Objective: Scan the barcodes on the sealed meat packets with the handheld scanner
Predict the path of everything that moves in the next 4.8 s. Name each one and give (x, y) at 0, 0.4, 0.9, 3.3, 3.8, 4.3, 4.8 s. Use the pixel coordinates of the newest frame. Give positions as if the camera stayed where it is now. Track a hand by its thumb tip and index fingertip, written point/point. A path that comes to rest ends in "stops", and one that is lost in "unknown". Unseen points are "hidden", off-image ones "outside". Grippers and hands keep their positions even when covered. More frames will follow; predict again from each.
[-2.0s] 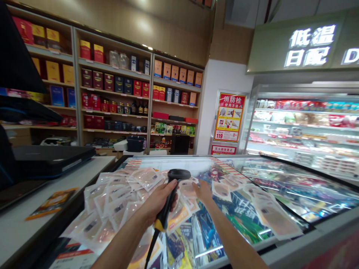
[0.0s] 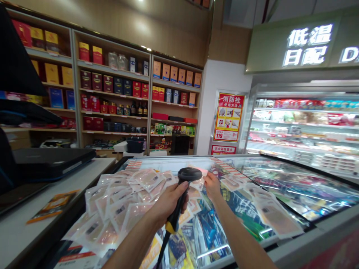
black and yellow barcode scanner: (181, 194) (177, 195) (179, 195) (180, 202) (184, 205) stops
sealed meat packet: (198, 179) (199, 177) (195, 189) hidden hidden hidden hidden
sealed meat packet: hidden hidden hidden (217, 181) (205, 182) (204, 184) (206, 181)
left hand: (187, 181)/(187, 192) (181, 182)/(183, 193) (181, 182)/(184, 192) (184, 192)/(185, 204) (190, 191)/(191, 204) (184, 191)/(190, 200) (188, 191)/(192, 201)
right hand: (204, 176)/(202, 172) (202, 177)/(204, 169) (197, 180)/(197, 178) (223, 182)/(223, 183) (213, 182)/(213, 183) (212, 183)/(212, 183) (212, 183)/(213, 186)

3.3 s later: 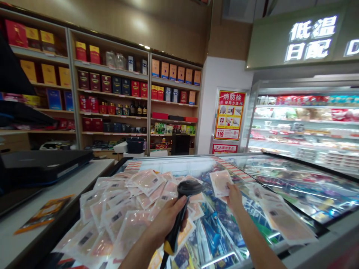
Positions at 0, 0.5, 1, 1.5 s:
black and yellow barcode scanner: (182, 209) (187, 213) (183, 215) (186, 216)
sealed meat packet: (221, 183) (208, 184) (207, 186) (209, 183)
left hand: (186, 197)/(187, 211) (192, 197)/(194, 211) (186, 197)/(193, 208) (191, 198)/(196, 209)
right hand: (227, 184)/(228, 185) (217, 184)/(216, 185) (215, 185)/(215, 185) (216, 185)/(216, 188)

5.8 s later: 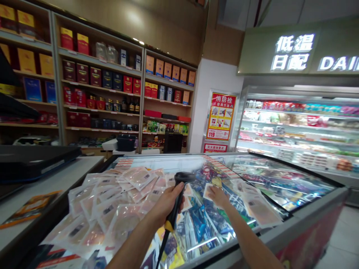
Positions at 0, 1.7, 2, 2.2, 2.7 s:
black and yellow barcode scanner: (178, 196) (180, 196) (183, 197) (177, 195) (169, 195)
sealed meat packet: hidden (206, 182) (205, 183) (204, 182) (185, 188)
left hand: (183, 182)/(185, 192) (187, 185)/(187, 193) (188, 184)/(190, 193) (182, 182)/(184, 192) (175, 182)/(177, 192)

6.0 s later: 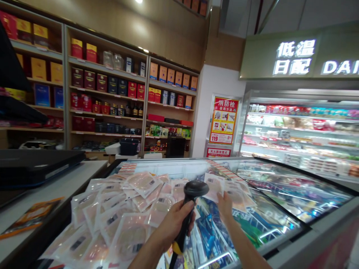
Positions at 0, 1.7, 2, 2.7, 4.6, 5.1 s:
black and yellow barcode scanner: (188, 209) (173, 201) (172, 199) (180, 204) (175, 202) (175, 201)
sealed meat packet: hidden (179, 200) (182, 192) hidden hidden hidden
sealed meat packet: hidden hidden hidden (234, 193) (187, 193) (190, 194)
left hand: (193, 200)/(194, 209) (177, 191)/(179, 201) (176, 189)/(178, 199) (184, 194)/(185, 205) (179, 191)/(179, 202) (179, 190)/(179, 203)

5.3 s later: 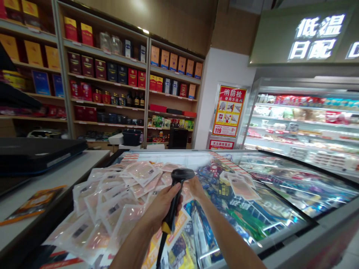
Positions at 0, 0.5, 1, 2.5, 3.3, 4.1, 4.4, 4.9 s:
black and yellow barcode scanner: (177, 194) (182, 199) (183, 200) (183, 201) (192, 204) (187, 210) (183, 208) (177, 205)
sealed meat packet: (243, 188) (243, 185) (231, 180) hidden hidden hidden hidden hidden
sealed meat packet: hidden hidden hidden (236, 181) (223, 181) (213, 182) (212, 181) (197, 183)
left hand: (180, 184)/(181, 196) (186, 188)/(187, 201) (187, 189)/(187, 200) (186, 189)/(188, 200) (196, 191)/(196, 201) (191, 197)/(192, 207) (190, 196)/(190, 205) (182, 192)/(182, 202)

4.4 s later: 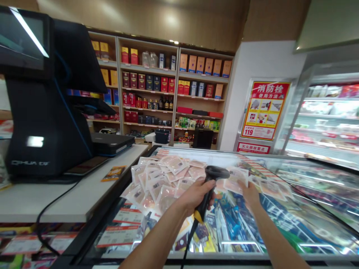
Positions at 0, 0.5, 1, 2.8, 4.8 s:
sealed meat packet: (237, 180) (221, 180) (214, 180) hidden hidden
sealed meat packet: hidden hidden (278, 183) hidden (218, 181)
left hand: (214, 181)/(214, 189) (208, 178)/(207, 187) (210, 177)/(210, 187) (216, 181)/(215, 191) (212, 177)/(212, 185)
right hand: (239, 181)/(240, 181) (227, 178)/(227, 177) (221, 176)/(221, 175) unknown

